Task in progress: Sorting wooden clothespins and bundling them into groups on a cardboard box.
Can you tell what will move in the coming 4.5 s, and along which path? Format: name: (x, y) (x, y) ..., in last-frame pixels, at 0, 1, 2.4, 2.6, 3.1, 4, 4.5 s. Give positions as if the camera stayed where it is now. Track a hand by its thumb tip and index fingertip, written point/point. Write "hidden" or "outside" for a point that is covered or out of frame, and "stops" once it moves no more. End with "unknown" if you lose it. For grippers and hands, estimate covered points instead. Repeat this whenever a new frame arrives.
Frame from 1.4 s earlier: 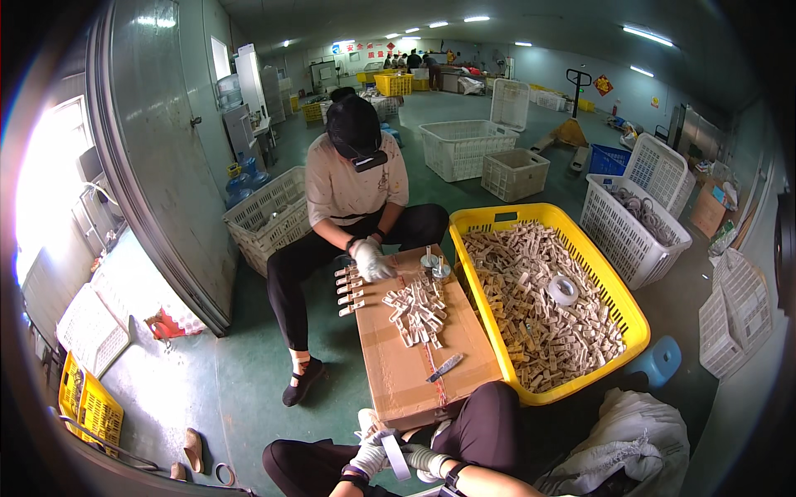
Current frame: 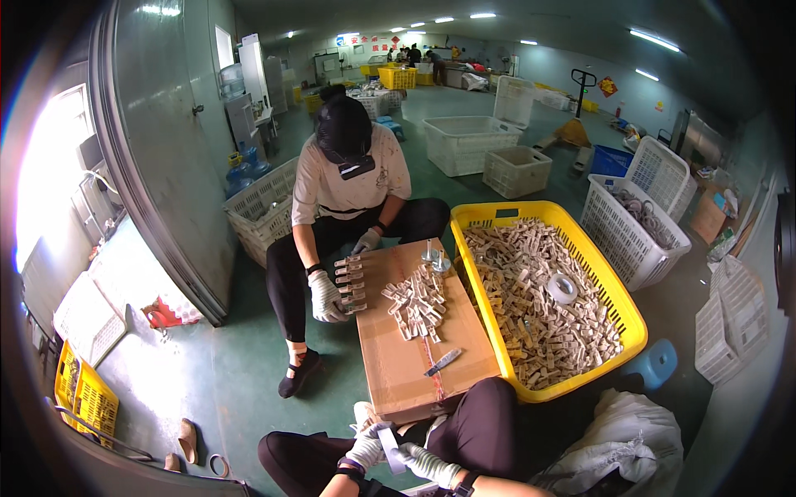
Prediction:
right hand: (397, 448)/(390, 453) (390, 461)/(386, 458) (447, 363)/(447, 356) (445, 369)/(448, 361) stops

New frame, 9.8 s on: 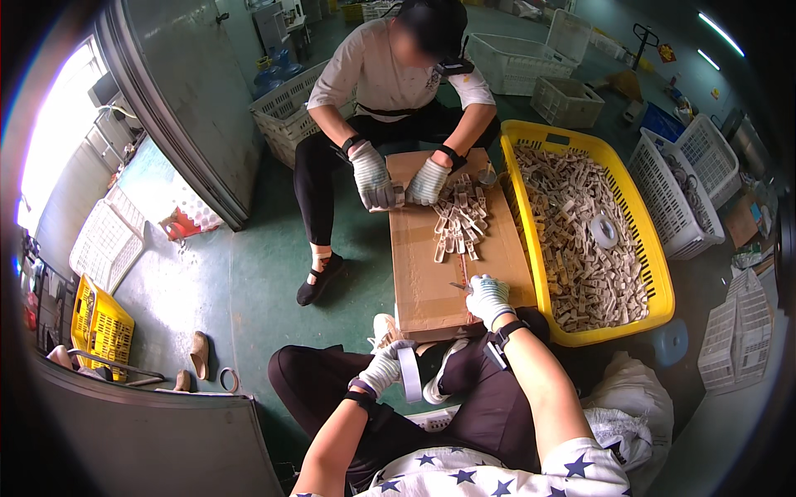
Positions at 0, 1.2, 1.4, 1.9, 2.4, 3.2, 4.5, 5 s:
white tape roll: (409, 374) (410, 371) (410, 372) (409, 371) (411, 365) (415, 370) (416, 373) (414, 323)
flat metal knife: (464, 288) (463, 289) (463, 290) (463, 291) (460, 302) (426, 322) (473, 298) (489, 280)
left hand: (413, 345)/(412, 346) (410, 345)/(414, 345) (412, 345)/(411, 346) (411, 345)/(413, 345) (412, 338)/(411, 343) (420, 361)/(421, 341) (421, 357)/(422, 342) (402, 294)/(407, 278)
right hand: (475, 296)/(478, 286) (475, 296)/(477, 286) (475, 297)/(478, 286) (474, 297)/(477, 288) (471, 305)/(473, 296) (437, 324)/(437, 320) (470, 298)/(469, 287) (416, 318)/(402, 316)

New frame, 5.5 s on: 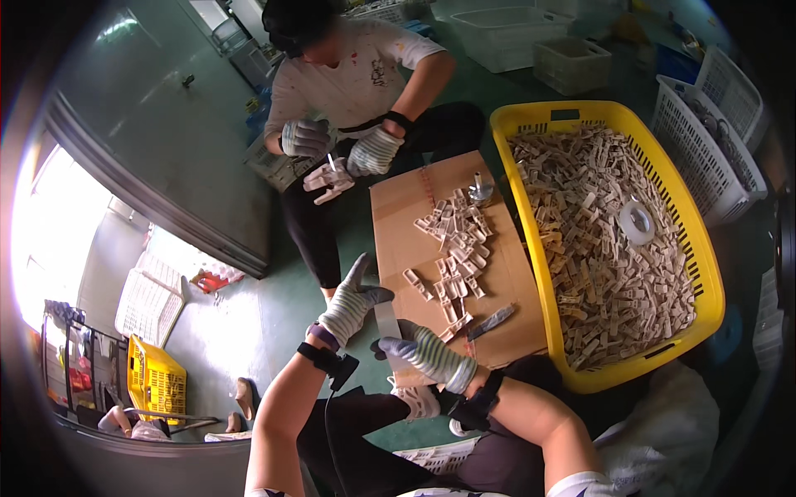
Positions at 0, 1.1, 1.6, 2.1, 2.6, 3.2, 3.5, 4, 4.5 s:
white tape roll: (396, 340) (383, 364) (381, 369) (383, 366) (383, 364) (385, 363) stops
left hand: (385, 296)/(367, 259) (366, 230)/(347, 231) (366, 231)/(335, 228) (365, 231)/(332, 228) (362, 233)/(328, 232) (366, 230)/(339, 231) (365, 231)/(337, 233) (370, 232)/(346, 234) (369, 235)/(339, 235)
right hand: (385, 344)/(379, 339) (385, 411)/(371, 394) (383, 414)/(369, 400) (384, 412)/(370, 396) (387, 408)/(372, 394) (391, 405)/(375, 392) (388, 398)/(373, 392) (389, 396)/(374, 386) (389, 400)/(373, 385)

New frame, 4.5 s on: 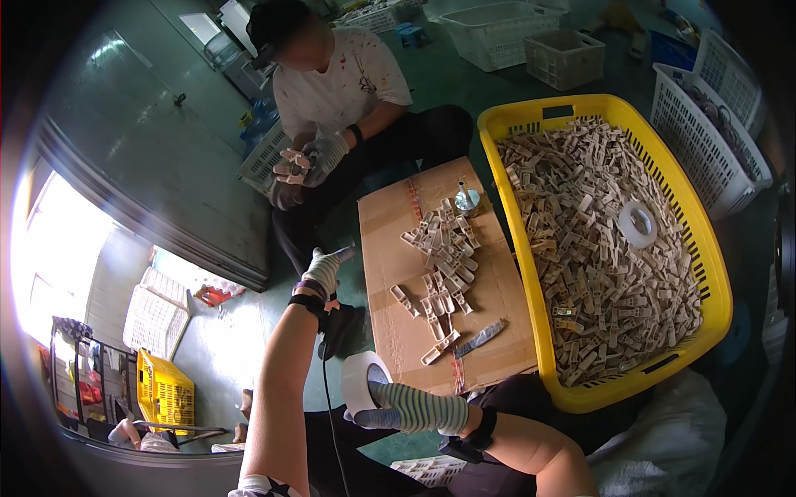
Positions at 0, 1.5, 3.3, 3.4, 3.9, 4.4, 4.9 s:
white tape roll: (364, 384) (366, 383) (401, 435) (402, 435) (408, 423) (413, 422) (362, 448)
left hand: (355, 252)/(327, 252) (347, 252)/(339, 258) (348, 393)/(340, 378) (348, 398)/(342, 384) (366, 404)/(362, 388) (336, 392)/(336, 375) (365, 437)/(368, 418)
right hand: (363, 424)/(351, 408) (364, 426)/(353, 408) (396, 441)/(393, 438) (398, 440)/(394, 438) (406, 431)/(405, 424) (410, 430)/(415, 414) (342, 490)/(320, 454)

